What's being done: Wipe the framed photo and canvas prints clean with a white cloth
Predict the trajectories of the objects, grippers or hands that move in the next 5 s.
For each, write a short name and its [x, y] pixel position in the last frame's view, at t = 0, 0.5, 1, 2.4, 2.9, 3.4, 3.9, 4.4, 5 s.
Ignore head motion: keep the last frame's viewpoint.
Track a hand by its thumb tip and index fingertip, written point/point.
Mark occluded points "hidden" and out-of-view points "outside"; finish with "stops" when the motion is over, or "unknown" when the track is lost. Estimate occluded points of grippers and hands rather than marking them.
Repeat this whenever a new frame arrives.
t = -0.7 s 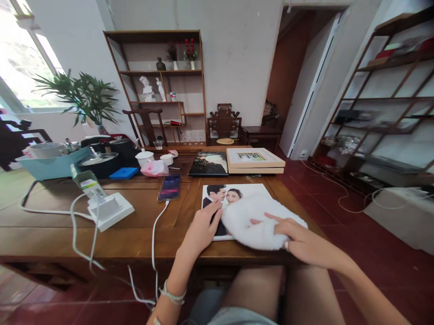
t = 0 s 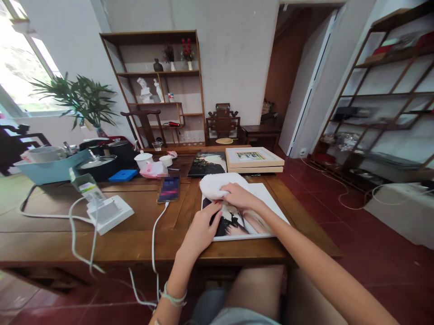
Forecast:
white fluffy cloth: [222, 186] [261, 186] [270, 213] [267, 203] [257, 185] [267, 214] [253, 190] [256, 218] [243, 192]
right hand: [227, 198]/[219, 203] [264, 201]/[251, 200] [282, 233]/[268, 236] [275, 219]/[262, 221] [261, 200]/[250, 201] [280, 238]/[260, 235] [248, 205]/[235, 199] [262, 246]/[242, 241] [241, 212]/[228, 208]

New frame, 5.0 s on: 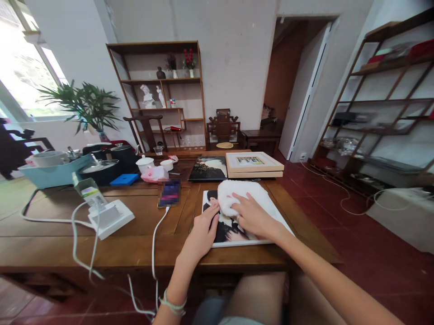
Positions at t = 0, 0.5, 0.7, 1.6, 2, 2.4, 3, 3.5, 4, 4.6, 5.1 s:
white fluffy cloth: [243, 197] [271, 220] [270, 207] [251, 192] [223, 189] [261, 189] [277, 217] [261, 195] [257, 188] [272, 226] [252, 183]
right hand: [242, 217]/[229, 213] [287, 246]/[267, 243] [270, 228]/[253, 222] [247, 203]/[239, 208] [226, 201]/[220, 205] [260, 192]/[254, 192] [288, 240]/[270, 236] [265, 207]/[260, 211] [260, 202]/[250, 204] [291, 256]/[270, 258] [252, 193]/[244, 196]

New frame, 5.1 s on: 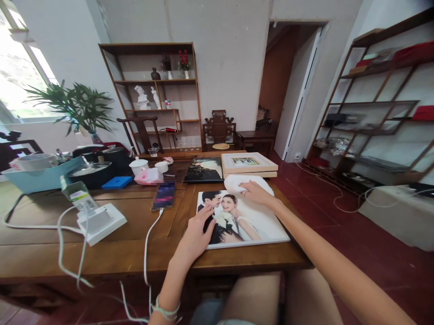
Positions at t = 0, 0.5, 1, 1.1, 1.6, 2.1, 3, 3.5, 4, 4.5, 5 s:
white fluffy cloth: [247, 184] [262, 238] [235, 189] [235, 187] [254, 234] [240, 198] [257, 230] [242, 217] [261, 234] [225, 194] [238, 189]
left hand: [215, 220]/[218, 210] [216, 220]/[219, 211] [214, 219]/[219, 211] [212, 218]/[218, 211] [212, 217]/[219, 209] [213, 217]/[219, 209] [212, 218]/[219, 210] [211, 214]/[213, 201] [215, 216]/[220, 206] [215, 219]/[222, 213] [215, 218]/[221, 213]
right hand: [246, 194]/[239, 197] [276, 275]/[259, 280] [237, 200]/[228, 204] [234, 196]/[227, 200] [259, 269]/[240, 266] [239, 211]/[228, 211] [267, 261]/[248, 261] [240, 242]/[225, 239] [285, 268]/[261, 261] [224, 206]/[215, 210] [235, 197]/[228, 199]

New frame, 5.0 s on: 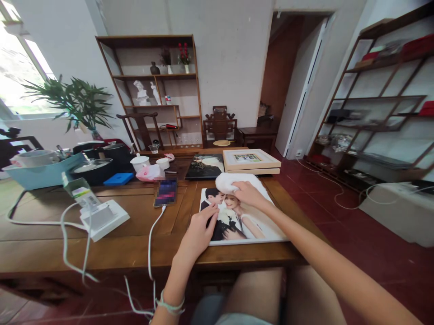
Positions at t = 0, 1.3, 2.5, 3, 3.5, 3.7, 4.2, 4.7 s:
white fluffy cloth: [241, 185] [240, 198] [305, 203] [310, 185] [275, 212] [274, 212] [268, 206] [260, 192]
wedding couple canvas print: [240, 214] [240, 216] [253, 183] [231, 210] [235, 216] [235, 216] [238, 215] [239, 215]
left hand: [218, 214]/[224, 209] [202, 205]/[199, 195] [222, 209]/[221, 201] [200, 208]/[202, 202] [210, 208]/[210, 209] [214, 213]/[208, 205] [215, 222]/[213, 208] [215, 220]/[214, 206]
right hand: [238, 193]/[230, 195] [236, 218]/[225, 214] [285, 179]/[294, 172] [309, 202]/[310, 209] [285, 233]/[269, 233] [281, 234]/[265, 232] [280, 225]/[263, 223] [249, 205]/[244, 202]

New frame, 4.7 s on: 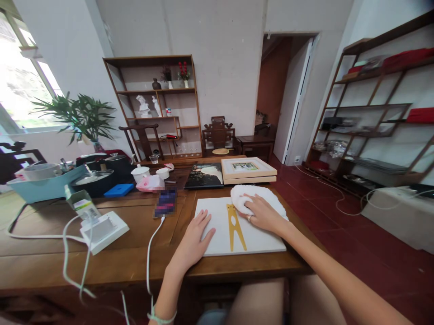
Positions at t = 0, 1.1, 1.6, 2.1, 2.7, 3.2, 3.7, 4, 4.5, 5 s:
white fluffy cloth: [256, 200] [256, 198] [279, 241] [253, 194] [273, 235] [254, 199] [262, 243] [247, 210] [254, 234] [242, 208]
right hand: [246, 214]/[242, 211] [252, 209]/[242, 209] [284, 270]/[274, 274] [242, 204]/[240, 205] [275, 262]/[267, 263] [240, 206]/[236, 208] [258, 279]/[245, 276] [242, 225]/[230, 225] [244, 263]/[234, 259] [232, 219]/[231, 223]

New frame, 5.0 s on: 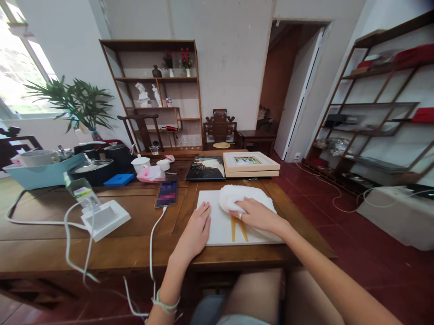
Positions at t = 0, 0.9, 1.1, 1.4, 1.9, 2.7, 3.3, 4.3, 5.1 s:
white fluffy cloth: [245, 200] [241, 212] [239, 196] [241, 211] [248, 205] [262, 204] [227, 189] [268, 205] [257, 189]
right hand: [235, 211]/[234, 214] [231, 231]/[227, 225] [227, 211]/[222, 207] [230, 232]/[223, 229] [240, 216]/[236, 216] [252, 203]/[250, 203] [229, 200]/[220, 201] [269, 221]/[260, 223] [245, 196]/[244, 198]

